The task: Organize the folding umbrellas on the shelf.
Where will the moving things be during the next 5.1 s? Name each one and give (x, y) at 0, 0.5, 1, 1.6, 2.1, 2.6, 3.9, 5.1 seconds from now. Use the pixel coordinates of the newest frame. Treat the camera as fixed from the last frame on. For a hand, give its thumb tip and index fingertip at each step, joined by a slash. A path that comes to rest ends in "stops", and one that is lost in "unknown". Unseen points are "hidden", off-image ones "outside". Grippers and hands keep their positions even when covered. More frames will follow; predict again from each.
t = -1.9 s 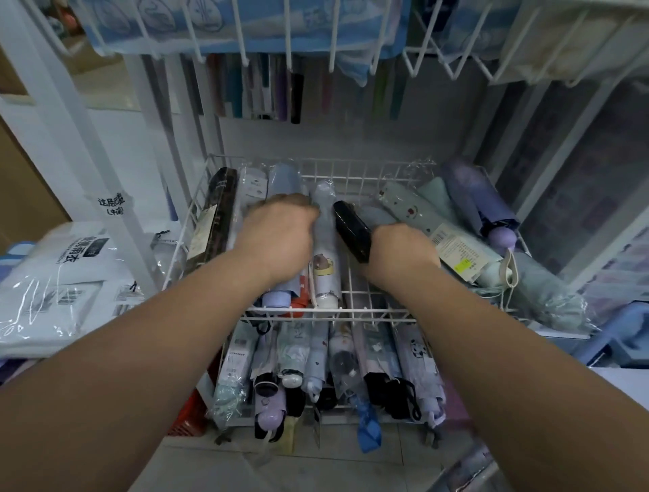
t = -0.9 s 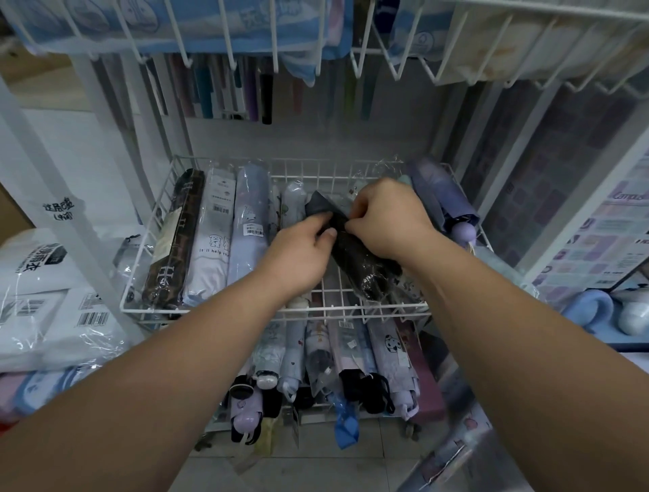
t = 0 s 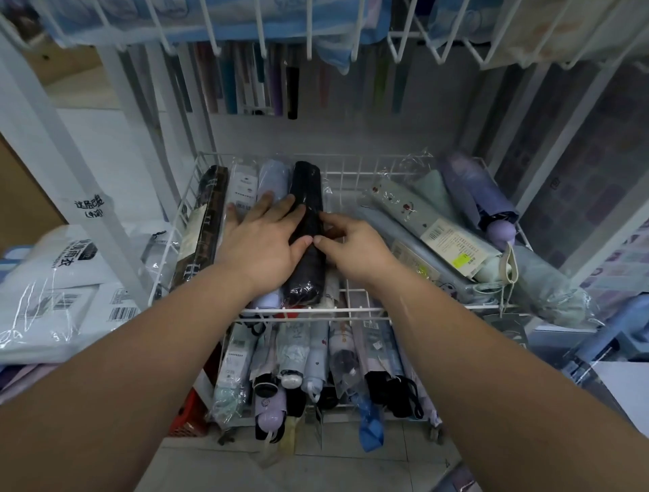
gray-blue folding umbrella with panda print: (408, 256) (420, 260) (422, 268) (421, 254) (364, 246) (356, 221) (375, 233) (375, 233)
pale green patterned folding umbrella: (436, 228) (433, 219) (444, 231) (442, 225) (407, 230) (393, 238) (392, 228) (392, 228)
purple folding umbrella: (479, 196) (479, 196) (479, 196) (479, 196) (479, 196) (479, 196) (493, 193) (355, 211)
left hand: (309, 236)/(300, 205) (415, 231)/(408, 210) (432, 249)/(415, 227) (421, 230)/(417, 209) (375, 230)/(365, 201) (401, 263)/(378, 243) (464, 220)/(461, 195) (343, 234)/(347, 229)
right hand: (317, 238)/(316, 215) (431, 222)/(442, 212) (436, 262)/(453, 238) (459, 247)/(464, 236) (409, 242)/(411, 218) (396, 266)/(396, 238) (473, 201)/(482, 186) (371, 238)/(374, 221)

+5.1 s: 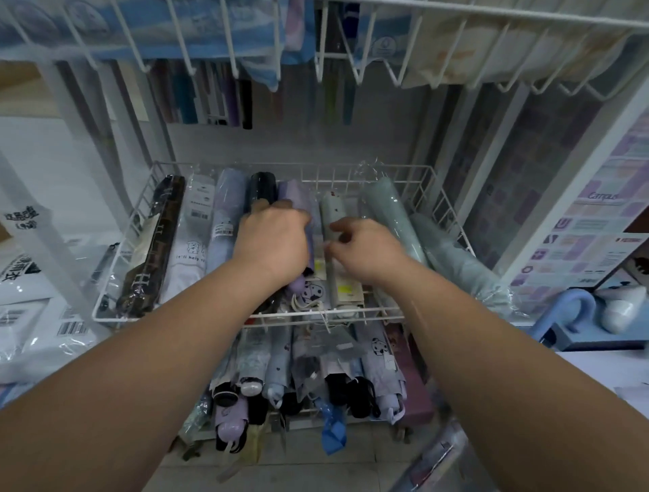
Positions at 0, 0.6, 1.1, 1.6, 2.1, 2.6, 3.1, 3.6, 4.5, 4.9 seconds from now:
mint green folding umbrella: (393, 218) (407, 224) (407, 220) (395, 223) (350, 240) (333, 234) (327, 238) (325, 242) (325, 220) (325, 220)
gray-green folding umbrella in plastic wrap: (458, 264) (459, 251) (462, 247) (457, 235) (398, 245) (394, 235) (373, 235) (357, 242) (363, 245) (366, 243)
left hand: (297, 240)/(302, 235) (412, 233)/(412, 209) (420, 227)/(412, 209) (383, 199)/(392, 174) (366, 226)/(350, 209) (356, 224)/(345, 202) (347, 248)/(337, 208) (346, 234)/(342, 200) (376, 244)/(362, 213) (372, 248)/(362, 219)
right hand: (324, 243)/(329, 227) (444, 249)/(441, 235) (452, 245)/(444, 242) (435, 232)/(445, 214) (384, 233)/(390, 213) (385, 222)/(389, 205) (366, 218)/(376, 197) (355, 235)/(358, 213) (377, 235)/(369, 232) (377, 245)/(369, 235)

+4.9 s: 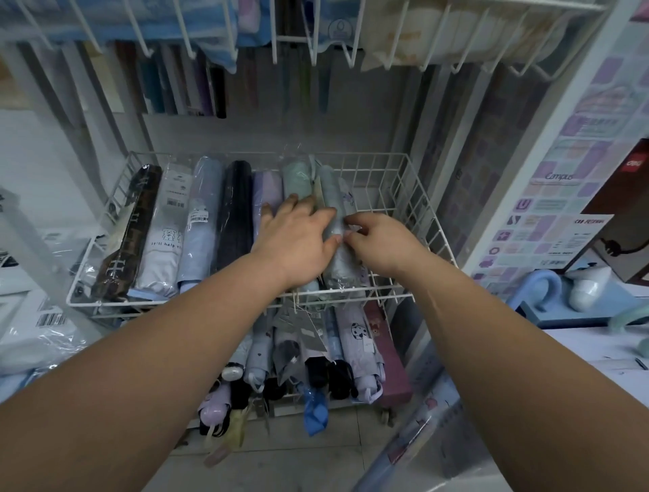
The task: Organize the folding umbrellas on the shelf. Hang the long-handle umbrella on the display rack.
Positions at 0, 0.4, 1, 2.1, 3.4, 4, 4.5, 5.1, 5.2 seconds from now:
periwinkle blue long-handle umbrella: (416, 426) (416, 426) (422, 420) (427, 417) hidden hidden hidden hidden hidden
left hand: (340, 232)/(332, 205) (368, 233)/(356, 208) (490, 344)/(483, 309) (462, 396)/(473, 334) unknown
right hand: (347, 230)/(341, 221) (382, 225)/(378, 216) (503, 324)/(506, 308) (486, 331)/(526, 297) unknown

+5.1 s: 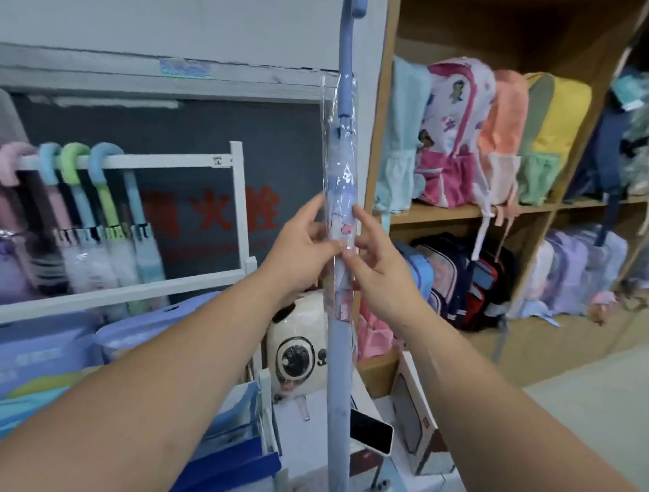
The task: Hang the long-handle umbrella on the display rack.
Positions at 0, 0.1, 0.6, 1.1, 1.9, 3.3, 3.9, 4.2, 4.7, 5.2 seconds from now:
periwinkle blue long-handle umbrella: (341, 254) (341, 240) (323, 135) outside (187, 13) outside outside outside (127, 2) (130, 63)
left hand: (341, 247)/(342, 196) (339, 231)/(337, 182) (321, 172)/(305, 122) (249, 61)/outside (201, 58)/outside outside outside outside (139, 64)/(106, 0) (128, 72)/(100, 13)
right hand: (345, 249)/(353, 206) (340, 242)/(352, 192) (325, 142)/(339, 79) (242, 6)/outside (193, 65)/(198, 8) outside outside outside (138, 57)/(145, 5) (149, 117)/(150, 67)

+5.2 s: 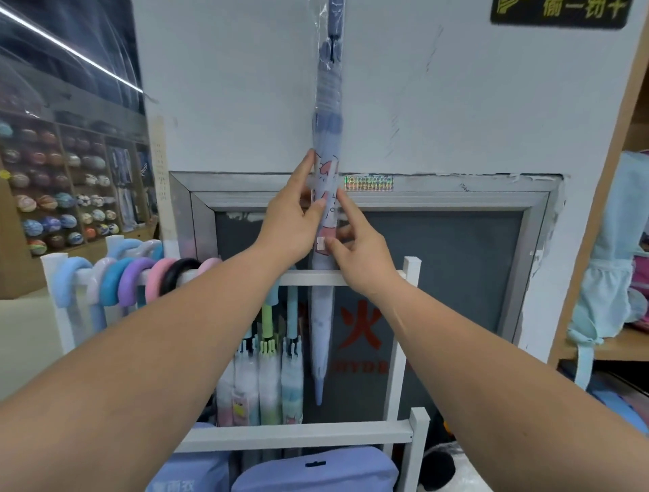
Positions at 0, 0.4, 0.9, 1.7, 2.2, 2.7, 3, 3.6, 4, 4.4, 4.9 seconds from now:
periwinkle blue long-handle umbrella: (326, 188) (329, 219) (336, 238) (328, 282) (325, 314) (320, 334) (324, 349) (338, 369) (332, 389) (318, 393) (322, 393)
left hand: (322, 196)/(312, 148) (326, 225)/(312, 168) (337, 179)/(324, 131) (319, 209)/(319, 171) (329, 226)/(315, 201) (320, 253)/(315, 254) (315, 258)/(312, 268) (316, 226)/(316, 222) (328, 259)/(330, 241) (331, 287)/(326, 259) (322, 288)/(319, 256)
right hand: (329, 236)/(341, 188) (330, 198)/(341, 165) (339, 224)/(352, 182) (329, 203)/(336, 209) (327, 249)/(337, 251) (343, 198)/(341, 221) (310, 196)/(325, 186) (339, 204)/(318, 204) (317, 239)/(316, 248) (322, 270)/(324, 273) (321, 270)/(317, 261)

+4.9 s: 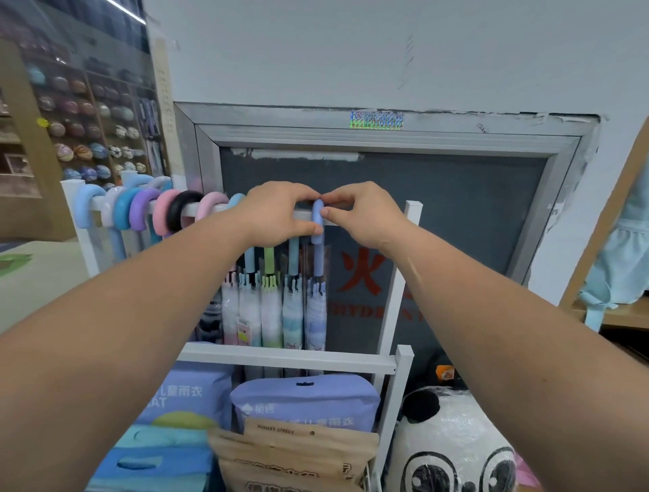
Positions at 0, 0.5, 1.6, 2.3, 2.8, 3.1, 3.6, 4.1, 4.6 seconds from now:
left hand: (321, 225)/(321, 195) (367, 235)/(352, 192) outside outside outside outside outside outside unknown
right hand: (321, 208)/(319, 200) (372, 240)/(372, 222) outside outside outside outside outside unknown

